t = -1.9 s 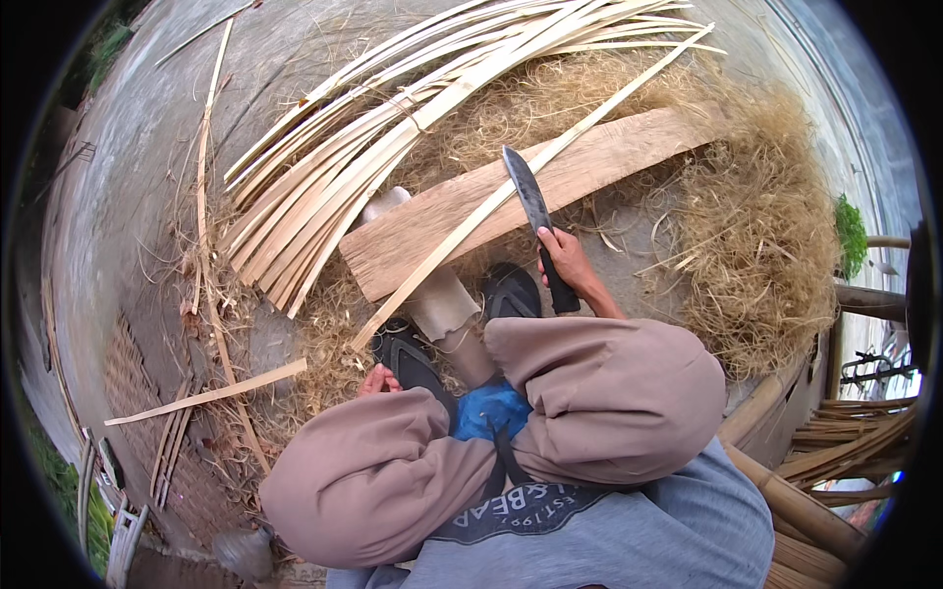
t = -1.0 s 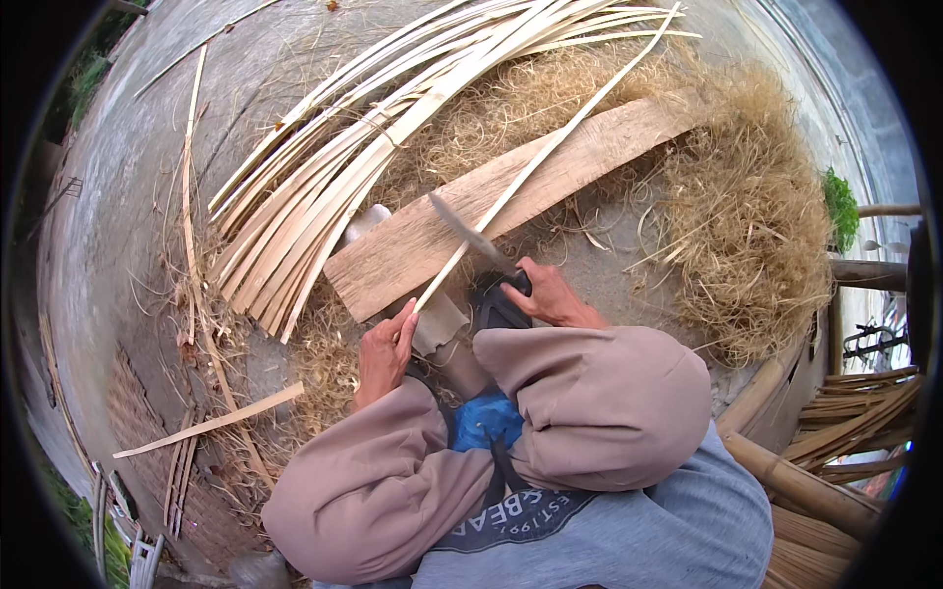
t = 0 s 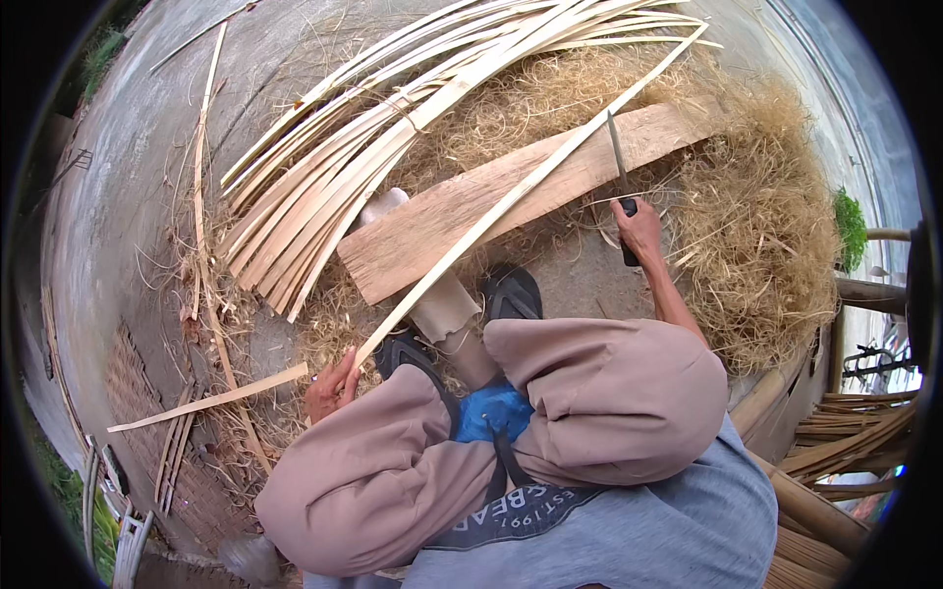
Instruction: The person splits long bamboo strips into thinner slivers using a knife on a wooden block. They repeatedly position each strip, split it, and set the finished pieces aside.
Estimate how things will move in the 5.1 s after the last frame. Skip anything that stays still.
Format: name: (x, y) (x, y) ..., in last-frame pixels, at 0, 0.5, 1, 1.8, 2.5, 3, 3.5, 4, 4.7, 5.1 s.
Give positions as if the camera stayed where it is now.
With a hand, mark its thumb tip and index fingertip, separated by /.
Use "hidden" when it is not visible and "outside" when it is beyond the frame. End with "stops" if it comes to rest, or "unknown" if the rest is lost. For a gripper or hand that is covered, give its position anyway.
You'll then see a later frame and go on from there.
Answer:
black-handled knife: (623, 188) (514, 204) (507, 282) (518, 241) (479, 272) (456, 305) (597, 206) (543, 221) (554, 217) (583, 203)
long pale bamboo strip: (513, 196) (542, 176) (547, 167) (522, 182) (531, 167) (532, 164) (537, 169) (539, 177) (535, 178) (532, 188)
left hand: (357, 370)/(351, 351) (428, 308)/(421, 303) (435, 295)/(431, 289) (367, 348)/(366, 337) (393, 318)/(391, 308) (402, 310)/(399, 300) (408, 309)/(400, 306) (406, 329)/(402, 317) (377, 354)/(382, 350) (377, 346)/(373, 342)
right hand: (601, 205)/(610, 214) (494, 231)/(497, 239) (524, 309)/(536, 310) (520, 260)/(523, 286) (505, 275)/(514, 301) (491, 297)/(507, 317) (578, 223)/(589, 204) (547, 247)/(566, 251) (571, 233)/(587, 243) (580, 218)/(596, 240)

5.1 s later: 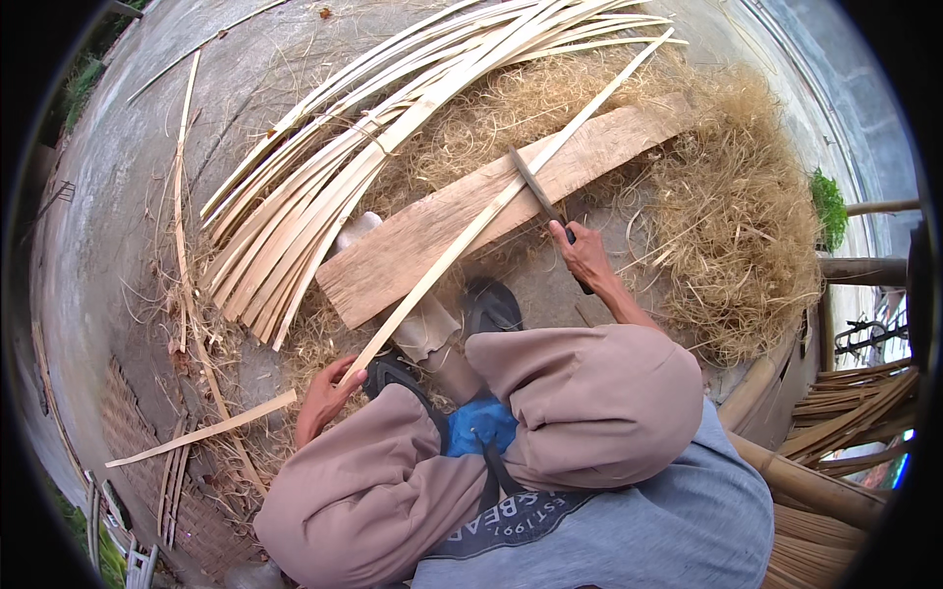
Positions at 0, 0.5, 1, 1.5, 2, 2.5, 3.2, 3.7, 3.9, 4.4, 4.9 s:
black-handled knife: (550, 214) (461, 288) (547, 209) (578, 182) (491, 241) (480, 277) (566, 206) (464, 289) (509, 238) (571, 198) (459, 293)
long pale bamboo strip: (498, 203) (496, 205) (487, 218) (450, 230) (466, 247) (479, 228) (470, 233) (475, 226) (470, 234) (449, 259) (454, 252)
left hand: (360, 371)/(356, 367) (379, 358)/(373, 388) (342, 405)/(339, 432) (346, 386)/(338, 378) (369, 373)/(360, 393) (381, 350)/(372, 371) (348, 390)/(340, 409) (396, 332)/(390, 316) (386, 340)/(385, 329) (339, 403)/(335, 387) (404, 323)/(397, 335)
right hand: (547, 229)/(566, 248) (500, 279)/(526, 283) (546, 227)/(566, 242) (575, 190)/(590, 215) (509, 260)/(529, 272) (502, 303)/(526, 302) (555, 237)/(572, 253) (497, 290)/(522, 289) (515, 273)/(540, 275) (559, 218)/(576, 239) (485, 303)/(512, 308)

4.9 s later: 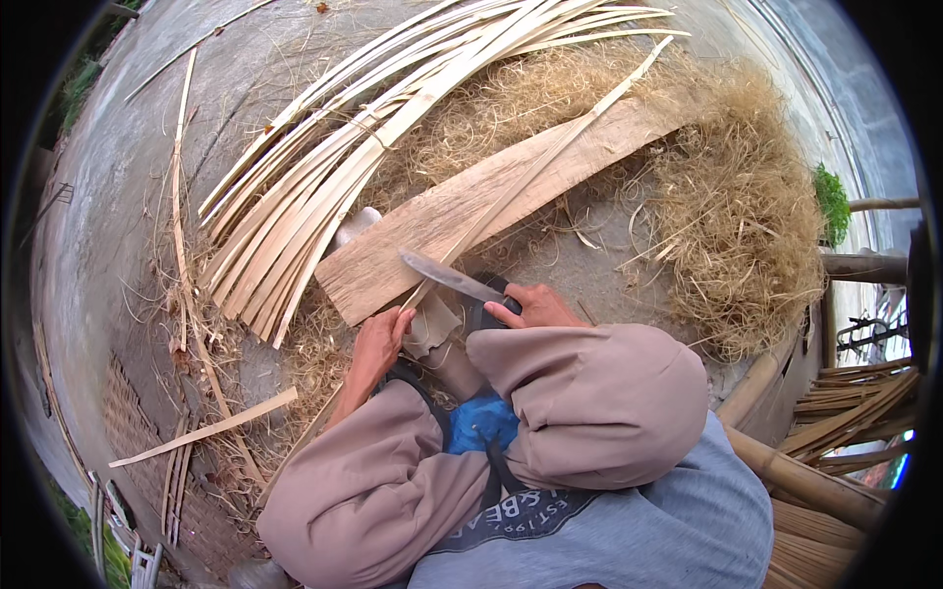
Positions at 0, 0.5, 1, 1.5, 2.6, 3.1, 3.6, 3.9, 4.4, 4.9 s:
black-handled knife: (467, 286) (546, 214) (541, 199) (513, 230) (553, 210) (551, 213) (555, 211) (507, 232) (510, 246) (623, 182)
long pale bamboo strip: (463, 243) (465, 247) (459, 244) (465, 240) (432, 270) (412, 299) (422, 286) (436, 280) (421, 292) (418, 293)
left hand: (410, 315)/(403, 327) (405, 322)/(394, 335) (379, 350)/(370, 369) (390, 326)/(385, 351) (340, 369)/(340, 397) (348, 360)/(340, 356) (394, 304)/(385, 294) (422, 311)/(410, 288) (399, 327)/(397, 309) (347, 382)/(350, 375)
right hand: (494, 296)/(521, 302) (538, 250)/(560, 261) (562, 206)/(581, 224) (526, 252)/(545, 271) (557, 244)/(574, 251) (550, 226)/(568, 245) (554, 226)/(570, 248) (522, 263)/(540, 283) (531, 274)/(556, 276) (609, 189)/(616, 216)

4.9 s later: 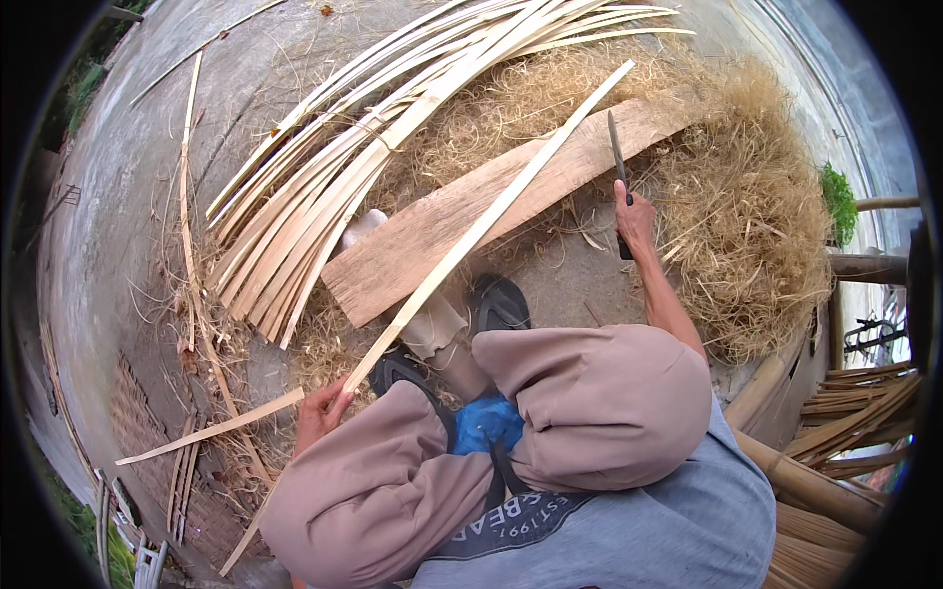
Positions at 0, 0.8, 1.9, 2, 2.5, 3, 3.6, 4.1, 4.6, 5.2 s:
black-handled knife: (620, 180) (542, 208) (493, 271) (557, 216) (554, 196) (523, 214) (485, 270) (528, 209) (519, 216) (497, 234)
left hand: (351, 385)/(354, 378) (365, 391)/(358, 397) (393, 341)/(384, 327) (385, 352)/(376, 340) (361, 388)/(355, 377) (366, 372)/(361, 355) (399, 328)/(398, 315) (383, 339)/(381, 323) (366, 360)/(354, 375) (356, 372)/(346, 388)
right hand: (607, 187)/(615, 214) (547, 232)/(570, 244) (517, 285)/(540, 287) (541, 242)/(561, 259) (553, 226)/(575, 240) (539, 240)/(561, 250) (509, 304)/(538, 298) (544, 231)/(562, 245) (531, 234)/(551, 250) (528, 241)/(553, 252)

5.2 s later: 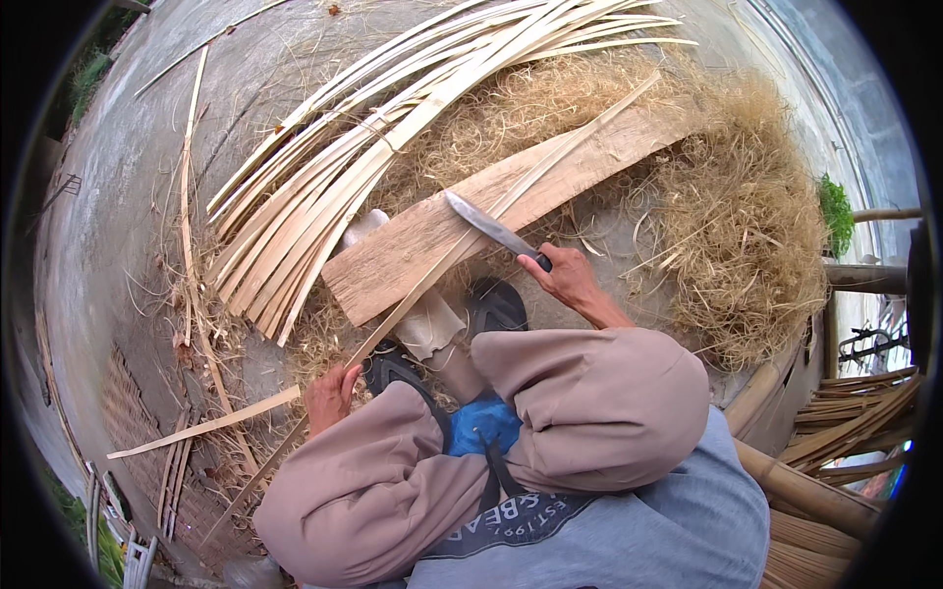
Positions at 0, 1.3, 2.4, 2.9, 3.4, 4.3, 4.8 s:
black-handled knife: (504, 237) (542, 213) (459, 312) (464, 305) (473, 277) (604, 211) (497, 279)
long pale bamboo strip: (414, 296) (387, 317) (388, 329) (391, 329) (390, 328) (387, 339) (405, 337)
left hand: (356, 369)/(344, 384) (359, 353)/(350, 380) (414, 320)/(406, 303) (407, 323)/(402, 312) (406, 313)/(401, 322) (411, 322)/(413, 300) (407, 349)/(395, 357)
right hand: (535, 246)/(558, 258) (544, 232)/(564, 250) (490, 331)/(513, 325) (504, 308)/(527, 307) (499, 297)/(525, 299) (606, 222)/(616, 248) (522, 305)/(540, 301)

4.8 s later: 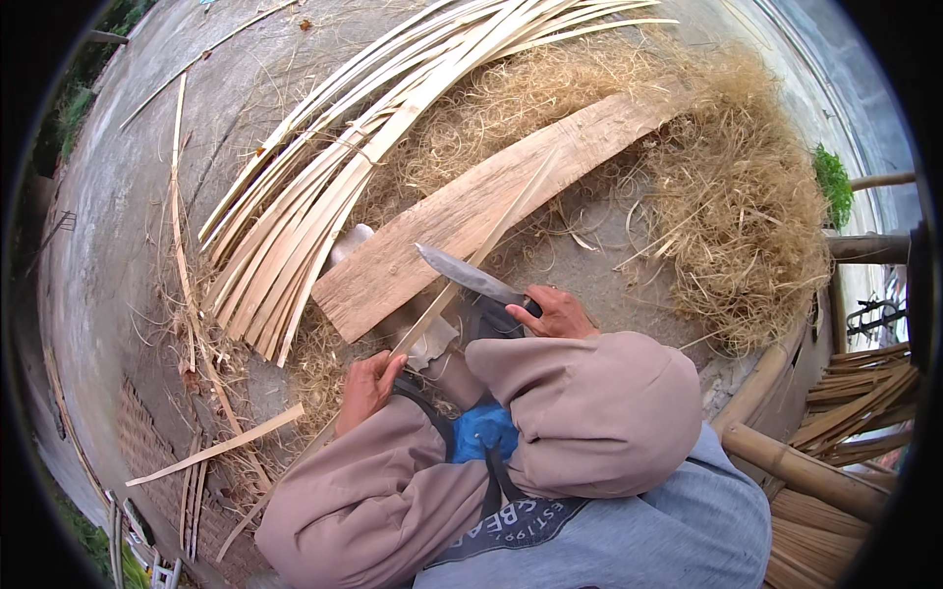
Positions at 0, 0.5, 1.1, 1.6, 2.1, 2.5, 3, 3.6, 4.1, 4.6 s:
black-handled knife: (483, 284) (497, 255) (491, 270) (593, 196) (509, 217) (511, 209) (582, 170) (578, 196) (497, 227) (534, 229)
long pale bamboo strip: (398, 350) (379, 339) (378, 339) (373, 346) (385, 342) (377, 349) (339, 371) (298, 387) (303, 401) (254, 446)
left hand: (401, 362)/(391, 371) (395, 335)/(392, 310) (389, 340)/(386, 318) (390, 342)/(385, 316) (391, 345)/(382, 342) (386, 347)/(377, 346) (370, 354)/(356, 351) (298, 401)/(304, 382) (309, 386)/(320, 384) (236, 445)/(240, 439)
right hand: (511, 309)/(530, 301) (511, 288)/(529, 296) (514, 292)/(538, 289) (591, 203)/(605, 231) (520, 245)/(546, 254) (538, 214)/(565, 230) (581, 173)/(601, 199) (568, 214)/(584, 230) (495, 248)/(514, 248) (532, 255)/(551, 257)

